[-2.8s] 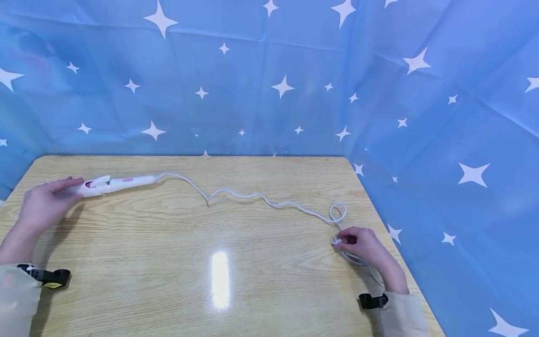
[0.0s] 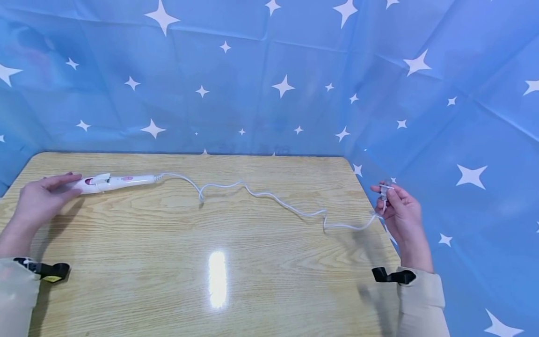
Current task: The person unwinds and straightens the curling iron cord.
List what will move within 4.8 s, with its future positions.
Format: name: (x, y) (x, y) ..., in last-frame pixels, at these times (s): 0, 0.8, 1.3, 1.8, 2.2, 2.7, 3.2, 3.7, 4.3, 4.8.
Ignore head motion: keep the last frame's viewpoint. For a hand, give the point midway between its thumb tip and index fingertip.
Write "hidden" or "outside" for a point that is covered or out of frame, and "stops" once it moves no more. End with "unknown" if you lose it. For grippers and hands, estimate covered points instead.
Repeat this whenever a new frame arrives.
right hand: (392, 187) (375, 181) (378, 166) (360, 170) (348, 183) (347, 191) (344, 182) (328, 186) (319, 186) (317, 182)

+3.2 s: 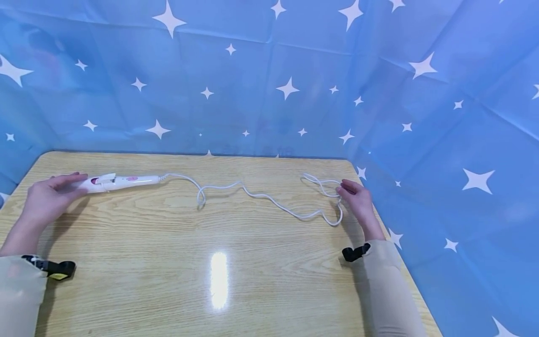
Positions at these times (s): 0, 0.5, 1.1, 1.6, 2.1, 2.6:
right hand: (347, 184) (331, 188) (323, 188) (320, 184) (308, 176) (317, 170)

